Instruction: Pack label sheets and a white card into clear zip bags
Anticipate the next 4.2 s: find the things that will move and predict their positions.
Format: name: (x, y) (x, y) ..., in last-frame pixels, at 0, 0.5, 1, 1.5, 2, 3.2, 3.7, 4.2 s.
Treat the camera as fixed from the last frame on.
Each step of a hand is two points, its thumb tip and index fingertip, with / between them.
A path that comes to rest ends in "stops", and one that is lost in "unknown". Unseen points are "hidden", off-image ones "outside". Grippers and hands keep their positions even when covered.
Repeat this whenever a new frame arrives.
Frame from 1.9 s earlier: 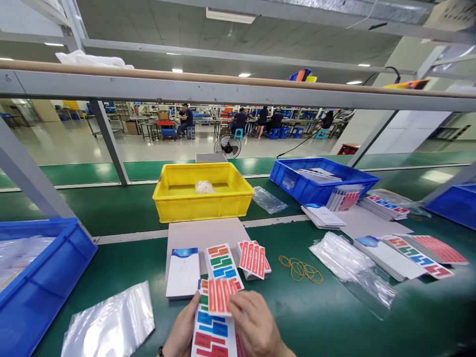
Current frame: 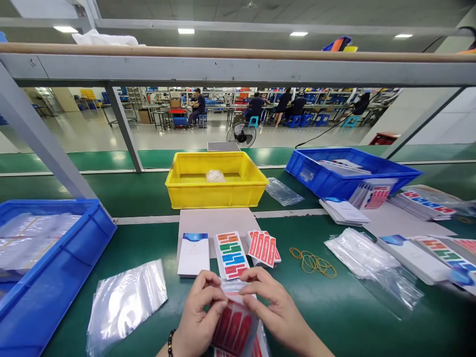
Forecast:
red label sheet: (234, 328) (241, 344) (240, 336) (240, 338) (240, 339) (232, 342) outside outside
multicolour label sheet with white card: (236, 319) (239, 333) (237, 326) (238, 329) (238, 329) hidden hidden hidden
clear zip bag: (236, 317) (239, 324) (237, 322) (238, 324) (239, 325) (232, 328) outside (235, 356)
stack of filled zip bags: (253, 345) (253, 345) (253, 345) (253, 345) (253, 345) (253, 345) outside outside
left hand: (224, 300)/(229, 308) (226, 306)/(227, 293) (224, 294)/(221, 301) (229, 293)/(225, 299) (232, 292)/(228, 298) unknown
right hand: (243, 296)/(236, 296) (245, 306)/(243, 311) (242, 291)/(246, 301) (242, 287)/(247, 298) (242, 290)/(245, 300) (237, 302)/(231, 287) (241, 334)/(237, 313) (264, 345)/(257, 291)

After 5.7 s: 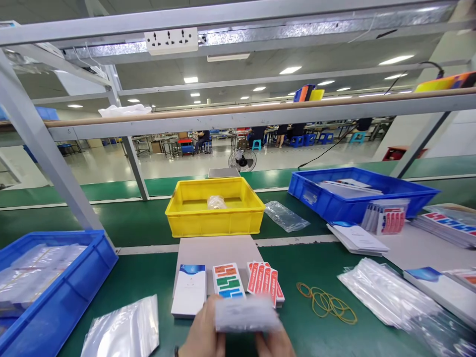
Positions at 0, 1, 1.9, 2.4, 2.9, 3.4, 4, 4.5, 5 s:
stack of filled zip bags: (245, 315) (233, 229) stops
white card with blue top: hidden hidden (188, 293) (188, 293) (188, 293) (188, 293) (188, 293) (187, 291) (184, 351)
left hand: (224, 322)/(230, 304) (230, 228)/(227, 223) (128, 346)/outside outside outside outside outside/(197, 356) outside (177, 328)/(191, 342)

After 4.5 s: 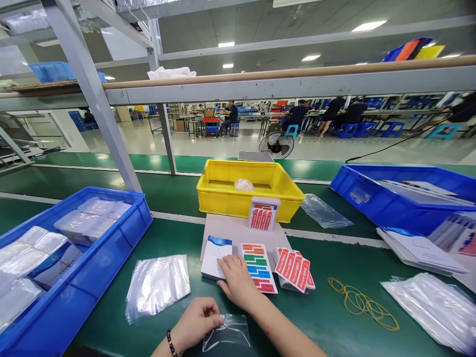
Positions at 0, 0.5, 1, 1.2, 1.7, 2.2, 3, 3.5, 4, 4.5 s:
clear zip bag: (226, 334) (317, 324) (317, 324) (317, 324) (317, 324) (317, 324) (317, 324) (317, 324) (301, 328) (288, 332)
white card with blue top: (216, 257) (217, 301) (248, 323) (265, 326) (254, 312) (251, 313) hidden hidden hidden (305, 270)
multicolour label sheet: (257, 267) (257, 267) (256, 267) (259, 257) (278, 328) (276, 326) (255, 314) (252, 311) (253, 307) (282, 267)
red label sheet: hidden hidden hidden (294, 266) (294, 266) (294, 266) (294, 265) (273, 275) (256, 312) (287, 273)
left hand: (224, 318)/(216, 323) (210, 283)/(222, 297) (245, 318)/(255, 328) (259, 320)/(268, 328) (250, 289)/(265, 307) (255, 296)/(268, 314) (256, 295)/(258, 305) (249, 288)/(256, 301) (252, 302)/(259, 304) (260, 317)/(265, 328)
right hand: (221, 281)/(217, 265) (233, 299)/(233, 302) (262, 251)/(261, 249) (275, 240)/(271, 246) (287, 274)/(281, 281) (284, 309)/(286, 316) (297, 279)/(292, 277) (289, 295)/(277, 284) (265, 326)/(260, 311) (309, 273)/(303, 271)

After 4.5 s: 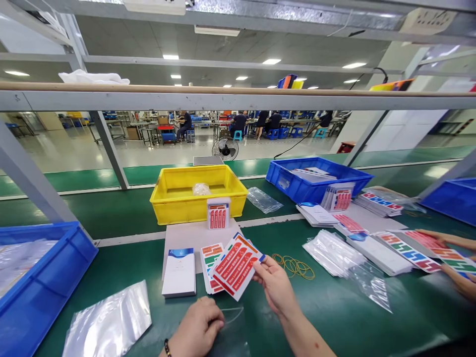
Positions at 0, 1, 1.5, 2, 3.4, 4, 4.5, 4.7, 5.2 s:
clear zip bag: (229, 332) (216, 317) (217, 319) (217, 323) (224, 326) stops
multicolour label sheet: (234, 263) (220, 328) (221, 327) hidden hidden hidden hidden hidden hidden
red label sheet: (236, 268) (217, 331) (218, 329) (218, 333) stops
clear zip bag: hidden hidden hidden (109, 319) (110, 333) (187, 344) (180, 340) (182, 343) (189, 344)
left hand: (221, 321)/(226, 331) (218, 298)/(215, 299) (216, 297)/(212, 306) (220, 304)/(216, 312) (125, 324)/(120, 341) (190, 312)/(185, 336) (198, 318)/(193, 339) (199, 323)/(191, 340) (184, 329)/(191, 326)
right hand: (252, 261)/(250, 260) (232, 312)/(224, 312) (227, 304)/(228, 304) (222, 305)/(224, 311) (220, 292)/(221, 305) (200, 327)/(187, 318) (202, 320)/(203, 339) (206, 313)/(204, 325) (202, 322)/(195, 334)

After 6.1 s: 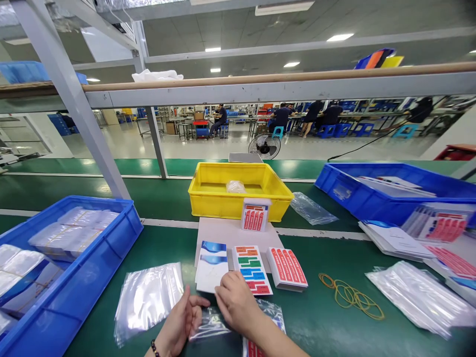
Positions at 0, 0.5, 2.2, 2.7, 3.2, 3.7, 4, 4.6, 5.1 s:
white card with blue top: (213, 272) (219, 317) hidden hidden hidden hidden hidden hidden hidden
multicolour label sheet: (251, 270) (253, 272) (248, 312) stops
red label sheet: (287, 267) (287, 267) (289, 267) (288, 266) (288, 265) (288, 265) (287, 264) (287, 264) (262, 285)
left hand: (193, 284)/(209, 307) (214, 300)/(223, 306) (246, 295)/(251, 301) (247, 295)/(252, 302) (247, 292)/(251, 301) (245, 293)/(250, 301) (246, 293)/(252, 299) (246, 294)/(251, 301) (241, 282)/(252, 294)
right hand: (217, 294)/(219, 304) (262, 293)/(252, 278) (291, 266)/(301, 268) (294, 282)/(292, 279) (294, 280)/(294, 283) (290, 283)/(293, 282) (277, 278)/(286, 275) (290, 278)/(287, 278) (277, 305)/(265, 294)

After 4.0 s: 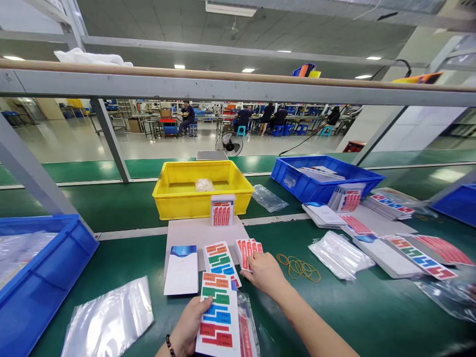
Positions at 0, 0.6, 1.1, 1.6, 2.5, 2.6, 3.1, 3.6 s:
multicolour label sheet: (217, 313) (217, 313) (218, 313) (220, 309) (229, 271) (229, 277) (222, 292) (220, 329)
red label sheet: (251, 255) (251, 255) (228, 283) (219, 316) (225, 280) (225, 285) (220, 298) (217, 337)
left hand: (215, 294)/(221, 299) (216, 295)/(220, 301) (210, 284)/(221, 294) (219, 299)/(225, 300) (220, 311)/(221, 320) (218, 307)/(218, 315) (217, 304)/(214, 314) (217, 303)/(214, 302)
right hand: (243, 270)/(250, 265) (254, 267)/(252, 267) (242, 299)/(231, 291) (237, 303)/(232, 291) (233, 270)/(231, 263) (231, 271)/(230, 265) (229, 281)/(228, 256) (229, 315)/(224, 316)

